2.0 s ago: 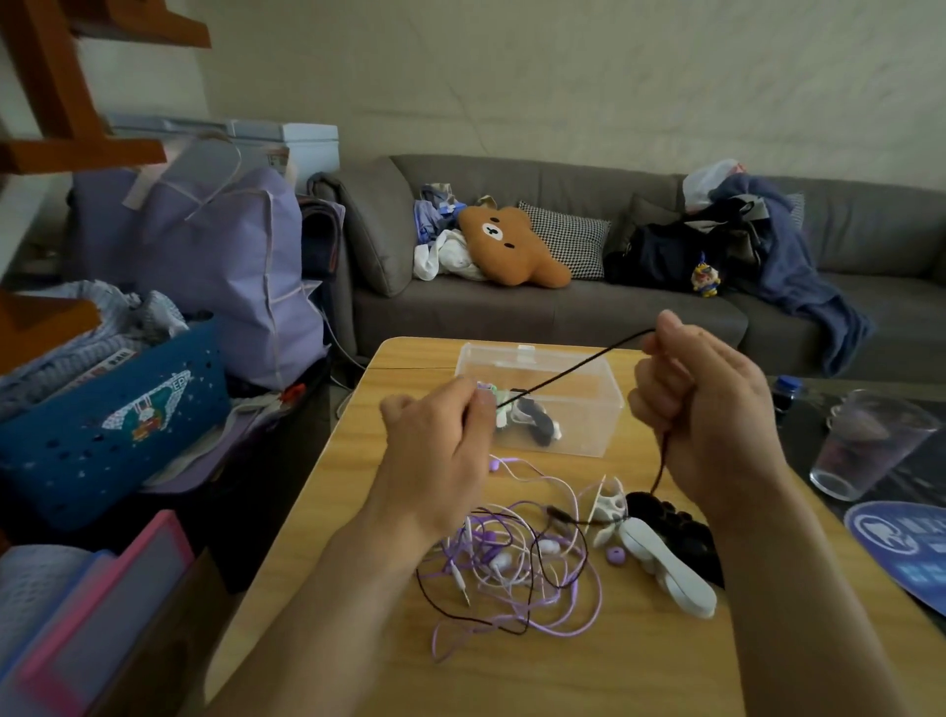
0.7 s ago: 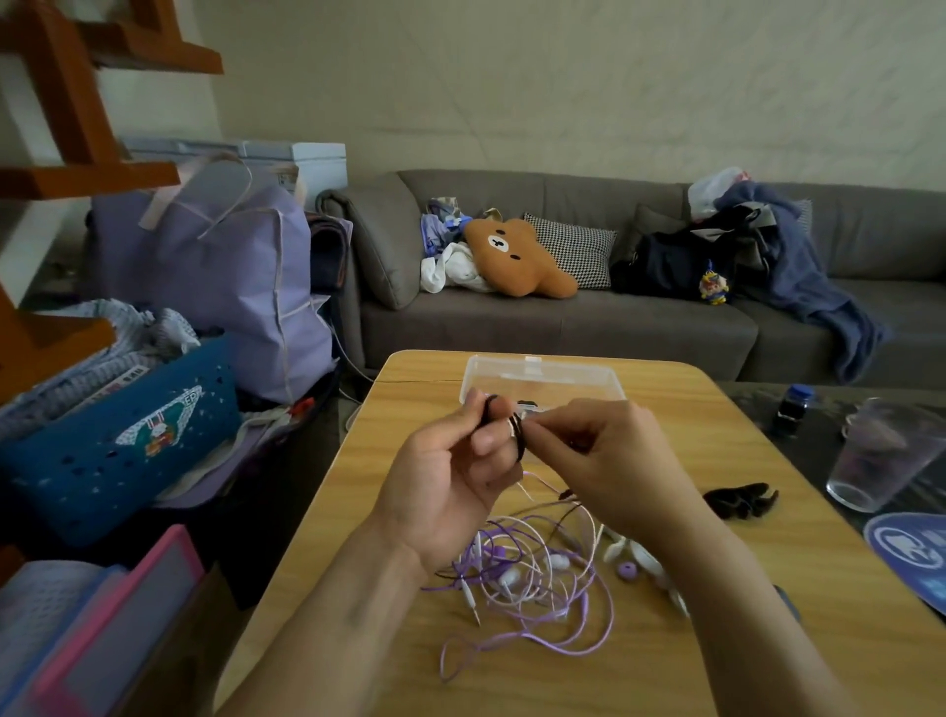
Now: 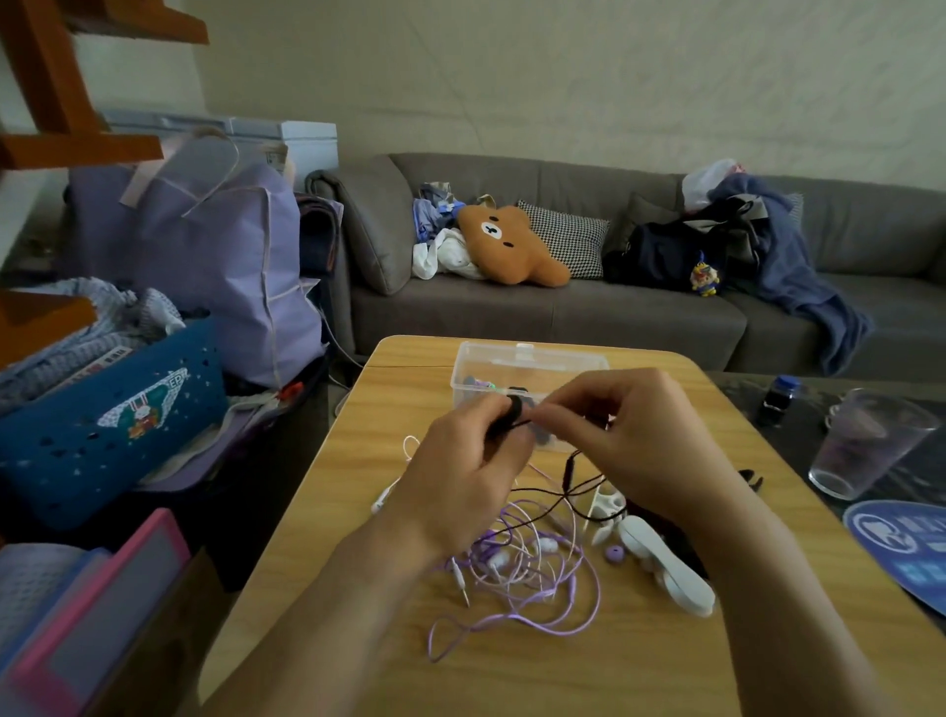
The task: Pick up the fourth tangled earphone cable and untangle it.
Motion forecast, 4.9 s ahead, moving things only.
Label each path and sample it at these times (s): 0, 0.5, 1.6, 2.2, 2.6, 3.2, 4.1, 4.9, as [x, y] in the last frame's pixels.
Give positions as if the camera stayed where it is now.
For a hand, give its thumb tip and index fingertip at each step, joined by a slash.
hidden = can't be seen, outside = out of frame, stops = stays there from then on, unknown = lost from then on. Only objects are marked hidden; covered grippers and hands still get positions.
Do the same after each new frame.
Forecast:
black earphone cable: [511, 417] [529, 427] [508, 378] [531, 380] [532, 452] [487, 407] [560, 442] [546, 378]
left hand: [530, 424]/[543, 431] [498, 411]/[475, 461] [337, 382]/[356, 414] [385, 388]/[402, 424] [469, 412]/[450, 453] [456, 380]/[457, 404] [520, 422]/[490, 488] [453, 395]/[457, 429]
right hand: [534, 408]/[534, 415] [604, 393]/[600, 389] [658, 368]/[644, 383] [721, 295]/[706, 304] [680, 384]/[681, 395] [518, 418]/[515, 432] [607, 440]/[631, 441] [714, 303]/[673, 321]

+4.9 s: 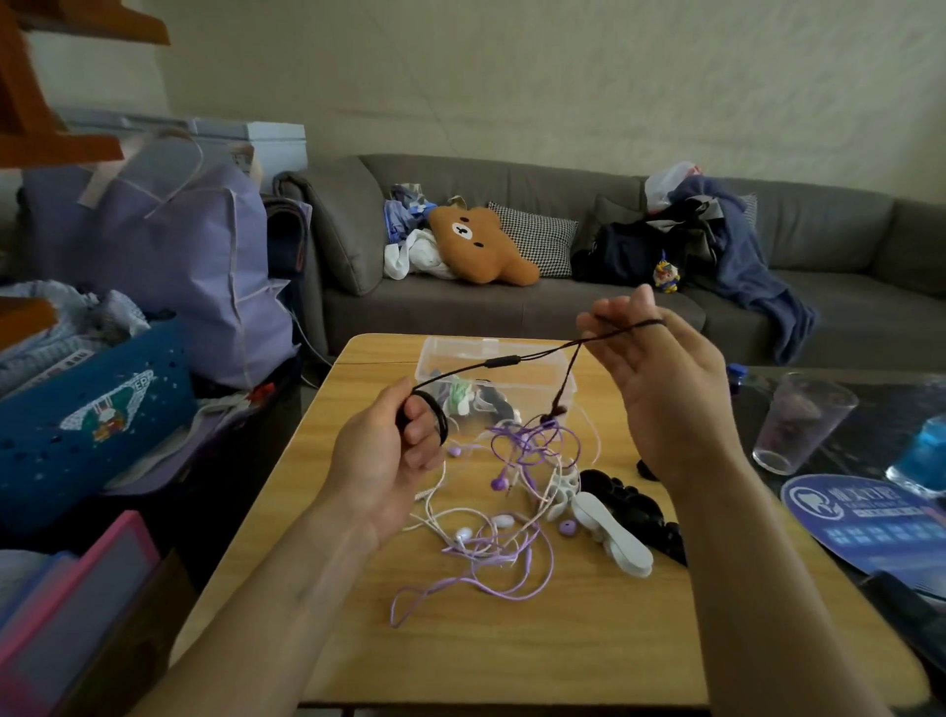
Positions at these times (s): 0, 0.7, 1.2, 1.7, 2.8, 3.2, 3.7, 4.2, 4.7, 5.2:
black earphone cable: [495, 364] [474, 388] [447, 420] [501, 407] [483, 422] [499, 428] [492, 431] [501, 425] [498, 433] [479, 442]
tangled purple and white earphones: [495, 510] [495, 510] [495, 510] [495, 510] [485, 527] [499, 529] [495, 540] [483, 557] stops
left hand: [412, 383]/[414, 413] [428, 391]/[412, 423] [410, 362]/[423, 365] [456, 385]/[461, 444] [476, 411]/[478, 440] [496, 451]/[496, 443] [490, 459]/[489, 457] [468, 444]/[462, 436] [458, 427]/[428, 454] [463, 405]/[445, 441]
right hand: [640, 292]/[606, 309] [584, 349]/[572, 390] [525, 439]/[530, 492] [555, 405]/[561, 397] [529, 396]/[523, 385] [534, 405]/[524, 388] [519, 410]/[520, 390] [680, 360]/[659, 356] [629, 423]/[628, 438] [481, 403]/[476, 413]

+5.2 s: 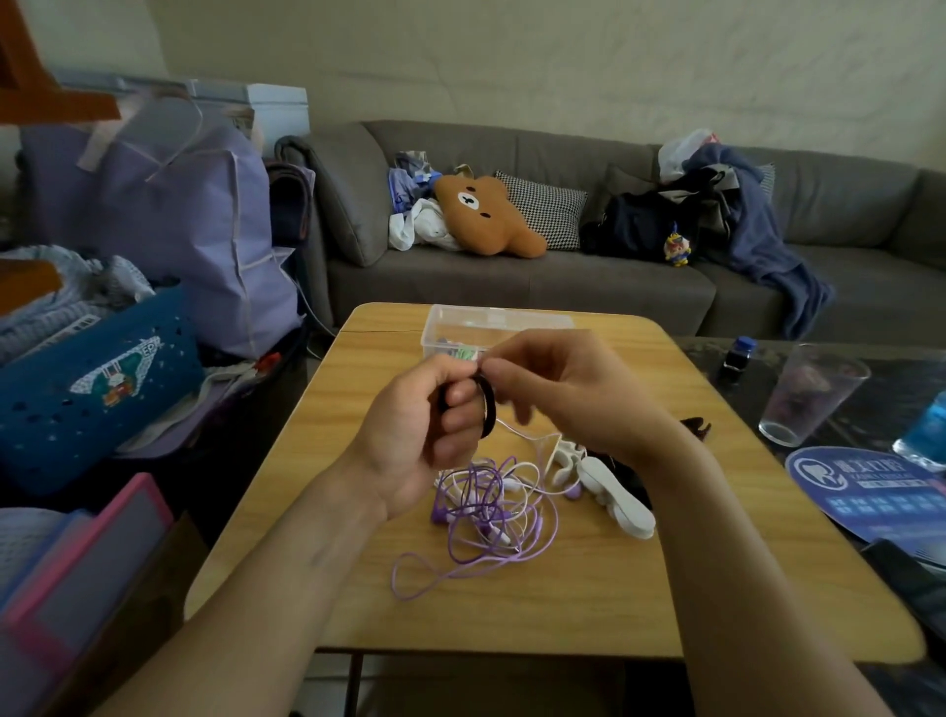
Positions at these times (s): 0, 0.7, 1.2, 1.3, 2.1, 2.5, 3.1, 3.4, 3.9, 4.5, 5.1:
black earphone cable: [485, 402] [463, 366] [474, 374] [447, 348] [494, 368] [445, 403] [414, 410] [427, 413] [472, 419] [570, 391] [597, 403]
left hand: [469, 366]/[451, 399] [482, 367]/[486, 376] [453, 340]/[432, 378] [414, 321]/[405, 349] [484, 368]/[492, 418] [454, 363]/[448, 417] [415, 388]/[435, 409] [439, 383]/[444, 412] [482, 421]/[494, 421] [577, 398]/[579, 388] [599, 409]/[599, 398]
right hand: [487, 363]/[482, 374] [488, 396]/[476, 415] [524, 341]/[532, 346] [522, 343]/[527, 347] [497, 379]/[482, 353] [458, 380]/[447, 369] [413, 396]/[416, 376] [436, 389]/[435, 383] [491, 393]/[473, 383] [574, 368]/[562, 360] [608, 380]/[596, 368]

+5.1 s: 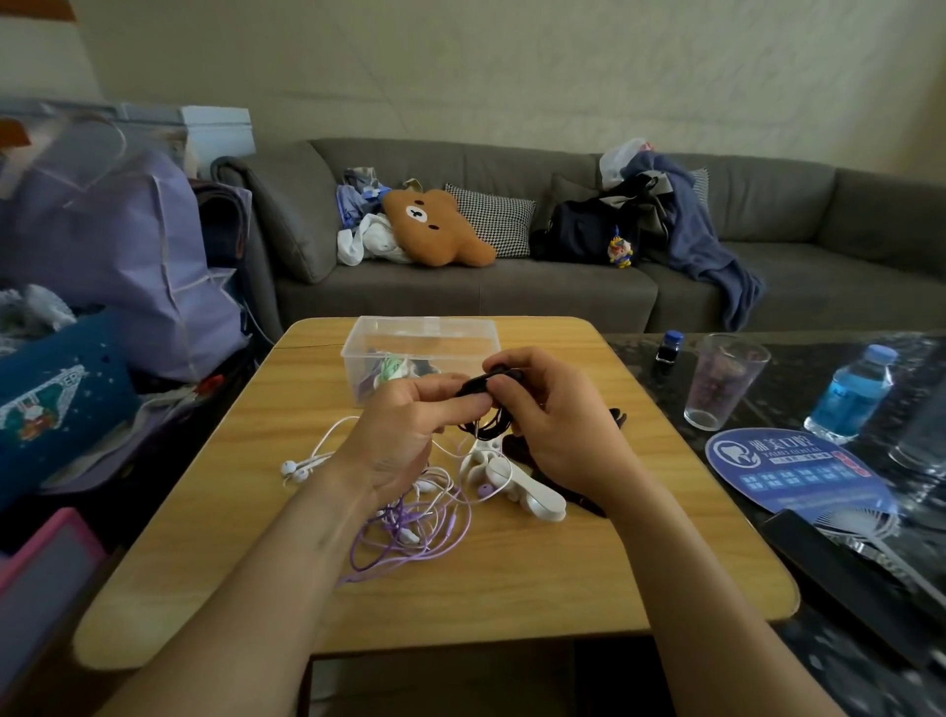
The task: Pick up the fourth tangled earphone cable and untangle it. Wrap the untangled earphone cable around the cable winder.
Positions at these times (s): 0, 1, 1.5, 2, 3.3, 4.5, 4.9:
black earphone cable: [488, 399] [581, 411] [527, 369] [445, 377] [431, 406] [431, 451] [434, 406]
white cable winder: [526, 489] [535, 490] [436, 356] [353, 348] [402, 397] [409, 414] [409, 396]
left hand: [487, 404]/[494, 394] [546, 508]/[560, 409] [444, 363]/[457, 367] [384, 359]/[357, 338] [420, 399]/[418, 386] [448, 406]/[458, 403] [424, 399]/[439, 380]
right hand: [496, 376]/[485, 365] [586, 403]/[578, 419] [526, 366]/[514, 387] [438, 379]/[430, 397] [429, 398]/[419, 429] [439, 443]/[448, 457] [430, 400]/[420, 420]

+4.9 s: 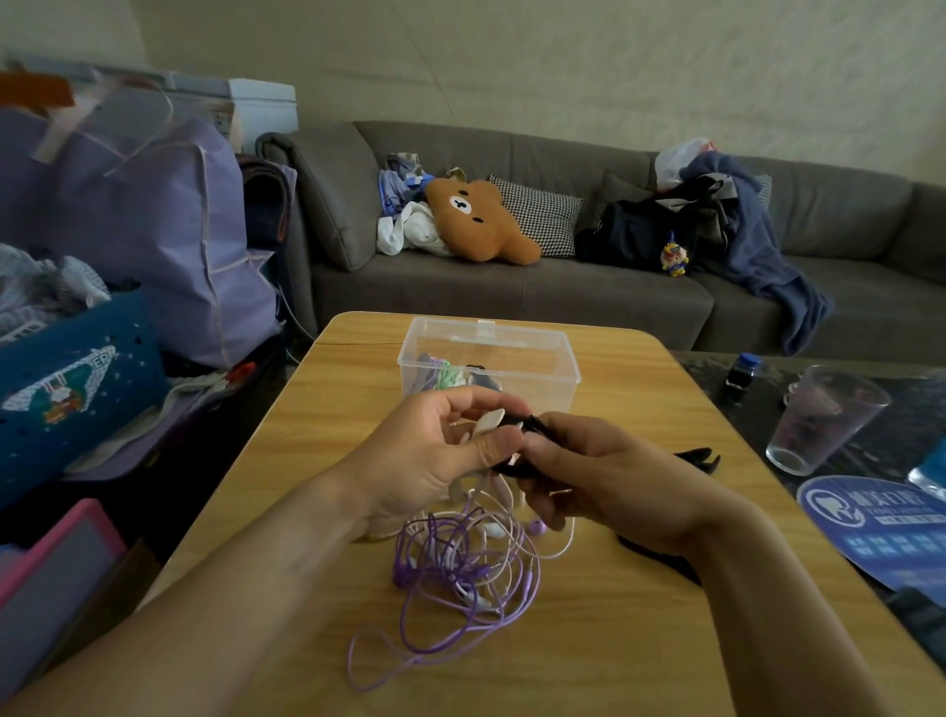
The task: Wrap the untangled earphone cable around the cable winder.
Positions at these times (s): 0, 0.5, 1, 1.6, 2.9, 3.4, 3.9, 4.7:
black earphone cable: [523, 445] [496, 454] [498, 415] [491, 425] [476, 417] [488, 424] [509, 432] [495, 436]
white cable winder: [494, 430] [482, 401] [484, 397] [486, 392] hidden hidden hidden hidden
left hand: [517, 438]/[527, 411] [511, 397]/[520, 388] [491, 416]/[503, 391] [465, 408]/[481, 382] [463, 370]/[483, 405] [474, 378]/[481, 430] [542, 435]/[522, 457] [507, 397]/[500, 406]
right hand: [521, 439]/[502, 458] [482, 410]/[436, 423] [496, 410]/[495, 407] [484, 425]/[489, 412] [498, 407]/[481, 420] [473, 417]/[493, 396] [535, 440]/[524, 437] [504, 424]/[520, 412]

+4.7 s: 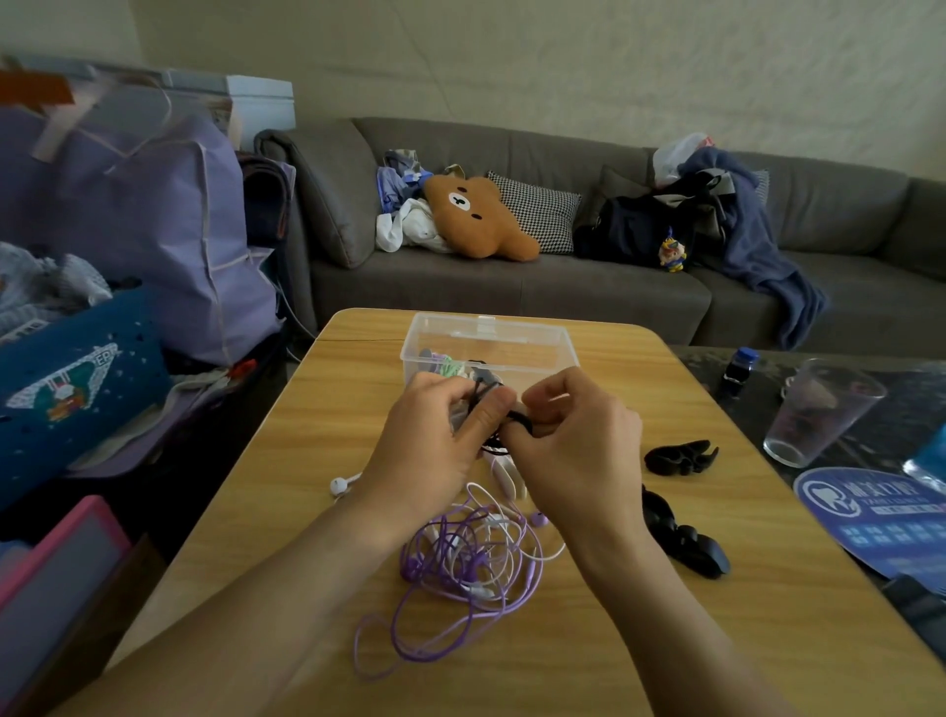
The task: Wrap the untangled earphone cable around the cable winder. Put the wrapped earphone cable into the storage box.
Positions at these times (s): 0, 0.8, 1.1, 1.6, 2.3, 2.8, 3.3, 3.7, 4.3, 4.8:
black earphone cable: [498, 429] [483, 430] [475, 431] [457, 451] [453, 425] [490, 411] [484, 373] [506, 346] hidden hidden
white cable winder: hidden hidden [481, 431] [470, 443] [465, 405] [501, 405] [488, 359] [503, 349] hidden hidden
left hand: [511, 390]/[503, 399] [493, 382]/[489, 413] [483, 425]/[482, 432] [481, 406]/[483, 440] [444, 372]/[460, 395] [491, 425]/[486, 384] [488, 386]/[482, 364] [516, 395]/[532, 336] [455, 390]/[441, 333] [442, 377]/[430, 319]
right hand: [506, 416]/[523, 405] [498, 429]/[496, 413] [497, 415]/[484, 410] [477, 430]/[453, 390] [467, 394]/[451, 400] [519, 385]/[506, 395] [489, 384]/[503, 373] [512, 353]/[519, 330] [521, 367]/[537, 363] [474, 342]/[483, 352]

